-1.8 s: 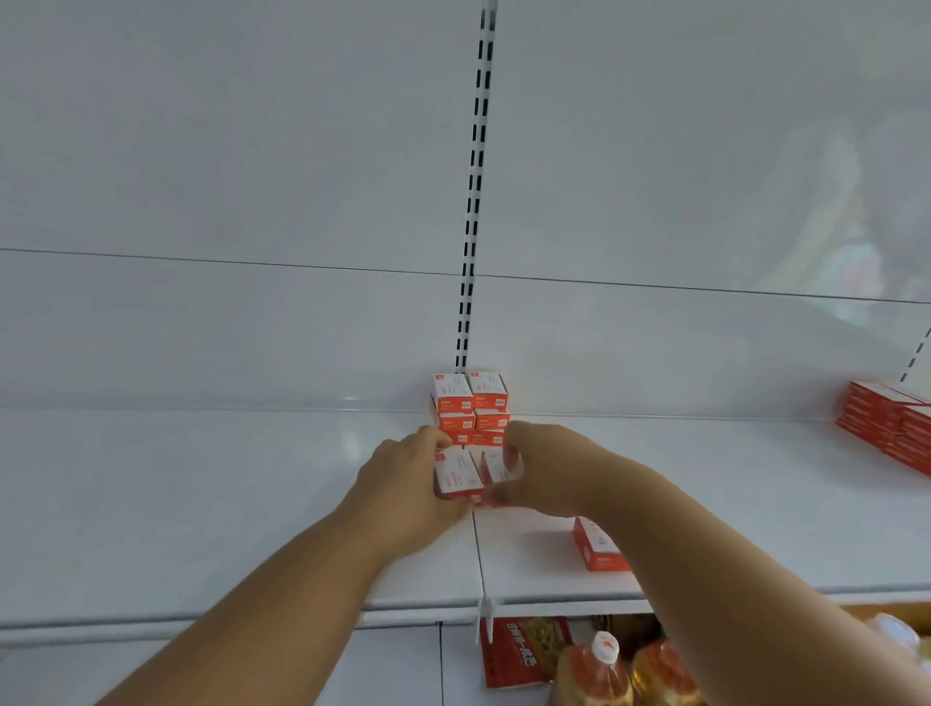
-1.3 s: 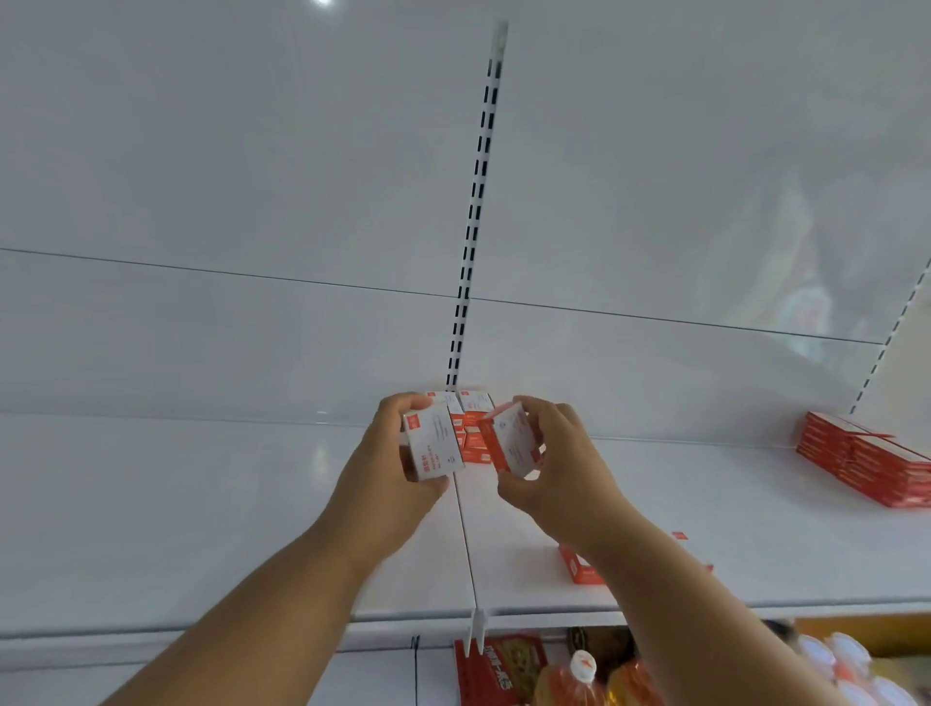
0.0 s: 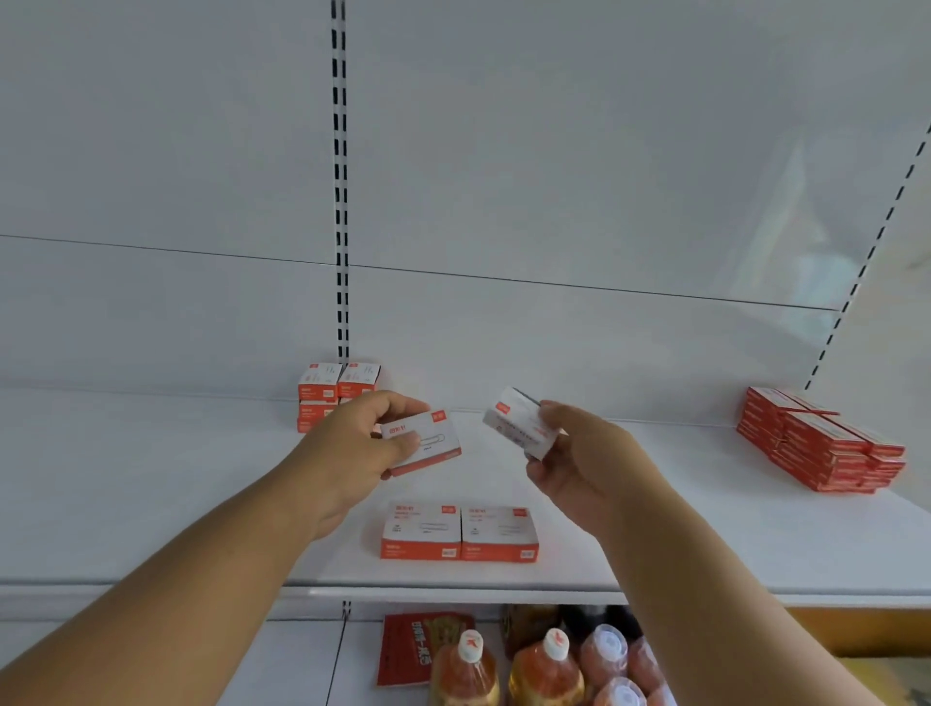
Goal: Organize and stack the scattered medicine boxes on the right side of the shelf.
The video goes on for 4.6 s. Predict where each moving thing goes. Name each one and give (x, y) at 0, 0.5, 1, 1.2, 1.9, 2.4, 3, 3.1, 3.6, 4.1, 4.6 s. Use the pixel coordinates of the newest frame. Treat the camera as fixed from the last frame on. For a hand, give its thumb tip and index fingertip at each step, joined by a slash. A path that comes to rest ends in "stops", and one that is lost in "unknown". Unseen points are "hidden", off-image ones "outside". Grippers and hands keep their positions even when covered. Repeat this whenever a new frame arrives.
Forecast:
white and orange small box: (422, 441) (415, 470) (440, 484) (445, 488) (429, 489) stops
white and orange small box: (521, 422) (496, 461) (493, 489) (490, 491) stops
white and orange small box: (319, 380) (319, 380) (319, 380) (319, 380) (319, 380) (319, 380) (313, 384) (311, 385) (307, 387) (300, 359) (402, 420)
white and orange small box: (358, 378) (358, 378) (358, 378) (358, 378) (358, 378) (358, 378) (353, 381) (356, 381) (354, 374) (363, 343) (474, 427)
left hand: (414, 440)/(429, 415) (409, 462)/(423, 444) (463, 525)/(450, 450) (461, 546)/(457, 458) (457, 513)/(447, 431) (338, 437)/(347, 403) (294, 388)/(301, 389) (294, 388)/(295, 394) (288, 386)/(273, 379) (270, 377)/(282, 355) (365, 407)/(385, 400)
right hand: (535, 418)/(526, 409) (512, 448)/(525, 445) (472, 517)/(473, 472) (477, 557)/(472, 479) (484, 508)/(474, 457) (357, 437)/(366, 413) (360, 385)/(357, 387) (359, 384)/(363, 392) (351, 380)/(374, 363) (352, 369)/(367, 346) (474, 420)/(495, 415)

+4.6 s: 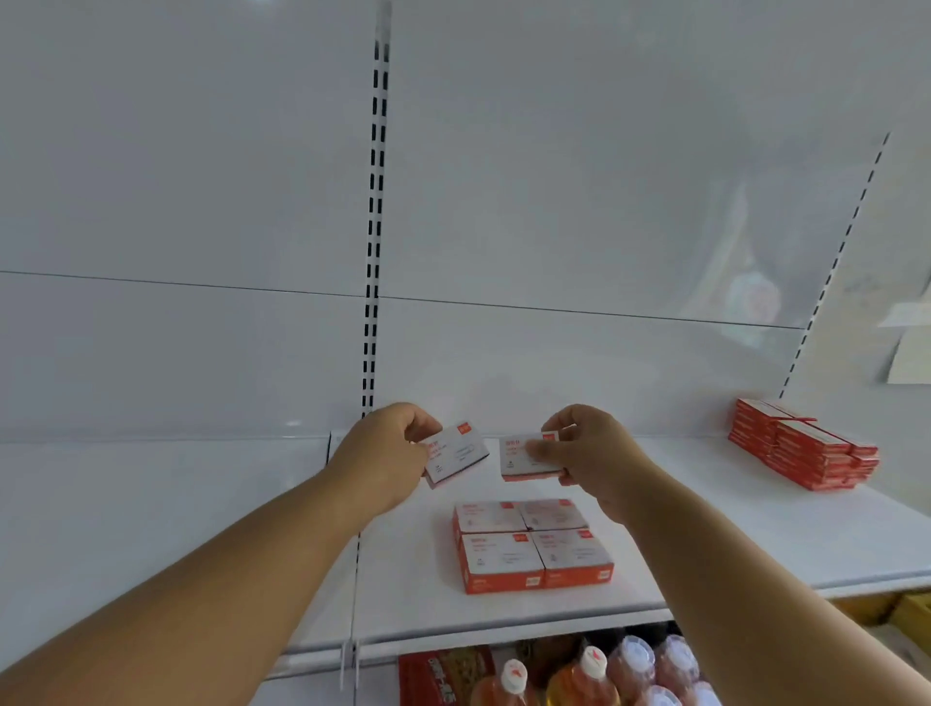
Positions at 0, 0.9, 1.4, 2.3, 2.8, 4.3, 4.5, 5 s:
white and orange small box: (454, 453) (485, 489) stops
white and orange small box: (528, 456) (531, 487) hidden hidden (537, 487) stops
white and orange small box: (354, 453) (354, 453) (349, 459) (345, 398) (403, 422) (473, 466) stops
white and orange small box: (393, 443) (393, 443) (391, 433) (407, 400) (485, 411) hidden hidden (522, 463)
white and orange small box: (354, 464) (354, 464) (354, 464) (354, 464) hidden (367, 449) (369, 436) (408, 413)
white and orange small box: (392, 463) (392, 463) (392, 463) (392, 463) hidden (395, 448) (402, 442) (479, 400)
left hand: (419, 443)/(440, 435) (471, 469)/(476, 464) (358, 439)/(335, 426) (333, 411)/(336, 385) (393, 420)/(394, 396) (377, 450)/(372, 436) (373, 434)/(369, 416) (410, 408)/(394, 382)
right hand: (527, 448)/(545, 442) (534, 470)/(535, 485) (411, 422)/(406, 413) (403, 410)/(396, 397) (495, 406)/(487, 404) (410, 462)/(391, 433) (410, 465)/(395, 413) (478, 416)/(499, 390)

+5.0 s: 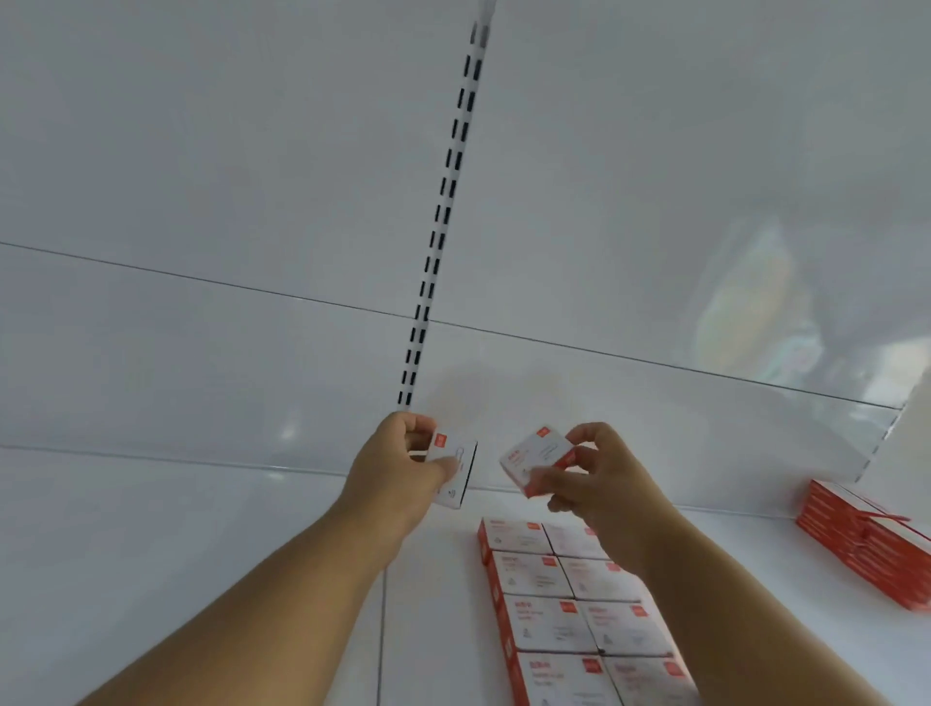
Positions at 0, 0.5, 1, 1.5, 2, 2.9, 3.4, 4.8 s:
white and orange small box: (451, 467) (494, 494) (513, 506) stops
white and orange small box: (537, 460) (572, 502) (547, 509) (544, 510) (562, 511) stops
left hand: (451, 458)/(435, 425) (492, 477)/(499, 462) (517, 495)/(525, 495) (521, 494)/(520, 489) (534, 509)/(535, 508) outside/(580, 657) outside/(577, 659) (528, 610)/(506, 677)
right hand: (535, 482)/(560, 450) (582, 494)/(589, 477) (564, 500)/(562, 492) (562, 499)/(560, 492) (601, 520)/(592, 504) outside/(628, 650) outside/(628, 644) (649, 611)/(687, 673)

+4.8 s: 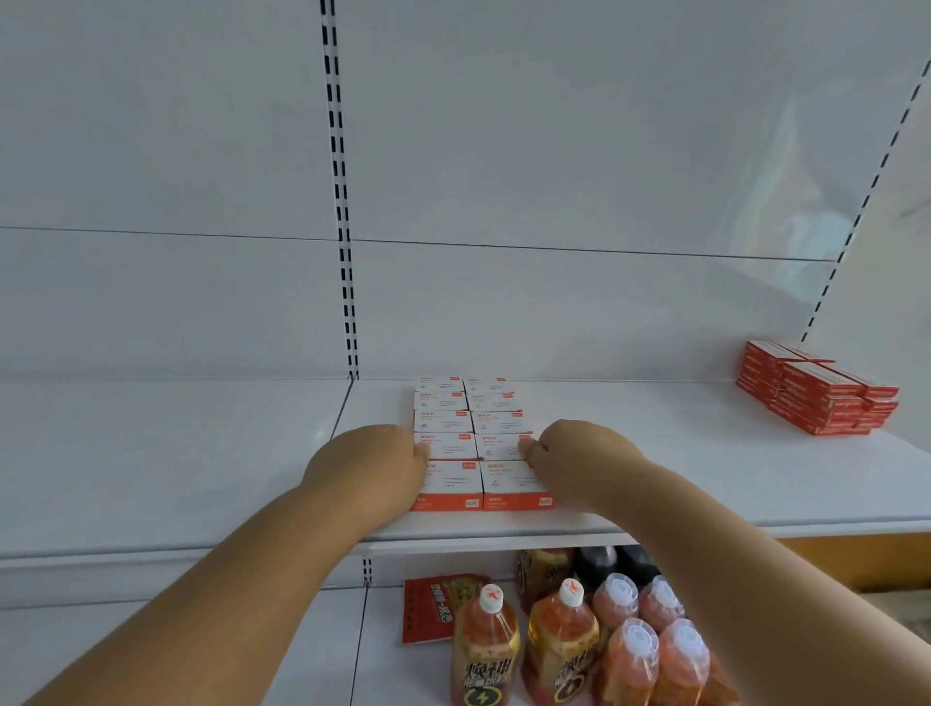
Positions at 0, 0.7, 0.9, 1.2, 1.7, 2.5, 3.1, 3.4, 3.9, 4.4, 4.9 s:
left hand: (423, 436)/(402, 476) (475, 482)/(474, 428) (478, 484)/(475, 433) (476, 484)/(477, 433) (436, 414)/(449, 400) (424, 411)/(407, 437) (421, 383)/(404, 405) (426, 387)/(412, 409) (423, 363)/(404, 393) (427, 369)/(410, 401) (403, 362)/(404, 388)
right hand: (526, 434)/(550, 470) (496, 492)/(487, 439) (496, 490)/(486, 440) (498, 491)/(486, 442) (505, 417)/(497, 404) (513, 409)/(540, 442) (511, 388)/(527, 405) (511, 391)/(530, 420) (508, 372)/(517, 390) (506, 375)/(519, 400) (532, 372)/(551, 408)

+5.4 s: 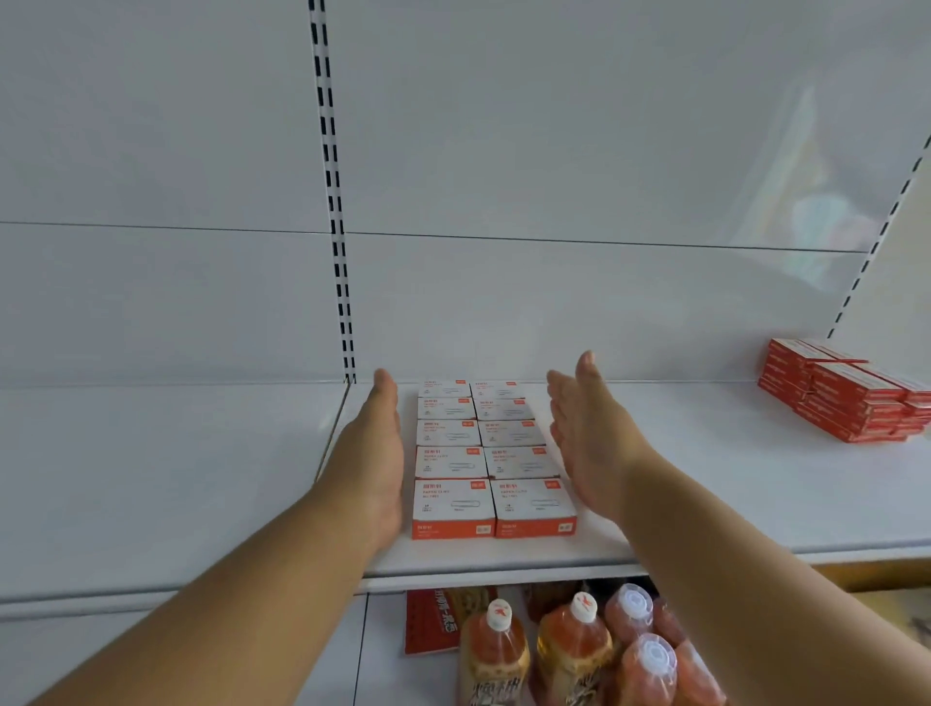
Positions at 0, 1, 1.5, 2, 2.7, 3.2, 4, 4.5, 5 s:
left hand: (398, 370)/(417, 380) (417, 383)/(455, 403) (426, 342)/(449, 375) (424, 328)/(445, 356) (438, 366)/(449, 349) (457, 379)/(469, 376) (421, 381)/(404, 412) (429, 387)/(410, 422) (435, 491)/(396, 532)
right hand: (577, 347)/(541, 371) (557, 363)/(523, 377) (543, 338)/(511, 364) (536, 321)/(513, 349) (506, 374)/(496, 364) (493, 388)/(486, 382) (515, 382)/(532, 411) (523, 386)/(550, 427) (543, 474)/(588, 527)

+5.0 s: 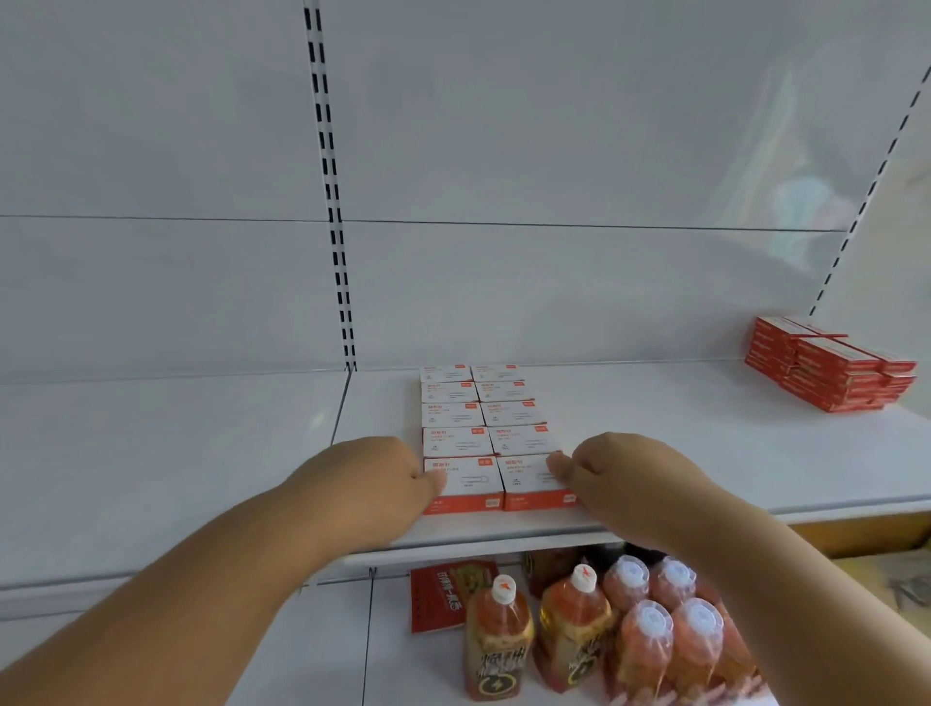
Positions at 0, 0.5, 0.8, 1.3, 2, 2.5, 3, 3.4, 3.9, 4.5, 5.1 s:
left hand: (444, 467)/(408, 508) (509, 499)/(500, 458) (507, 500)/(501, 463) (427, 419)/(413, 446) (432, 434)/(418, 469) (431, 433)/(419, 467) (431, 427)/(413, 466) (425, 397)/(403, 437) (435, 405)/(419, 437) (432, 383)/(422, 407) (421, 363)/(407, 397)
right hand: (547, 448)/(590, 496) (516, 500)/(510, 471) (517, 500)/(509, 473) (563, 409)/(575, 433) (541, 422)/(570, 464) (542, 421)/(572, 463) (538, 418)/(566, 459) (537, 391)/(562, 430) (531, 399)/(555, 435) (521, 378)/(542, 407) (530, 358)/(539, 380)

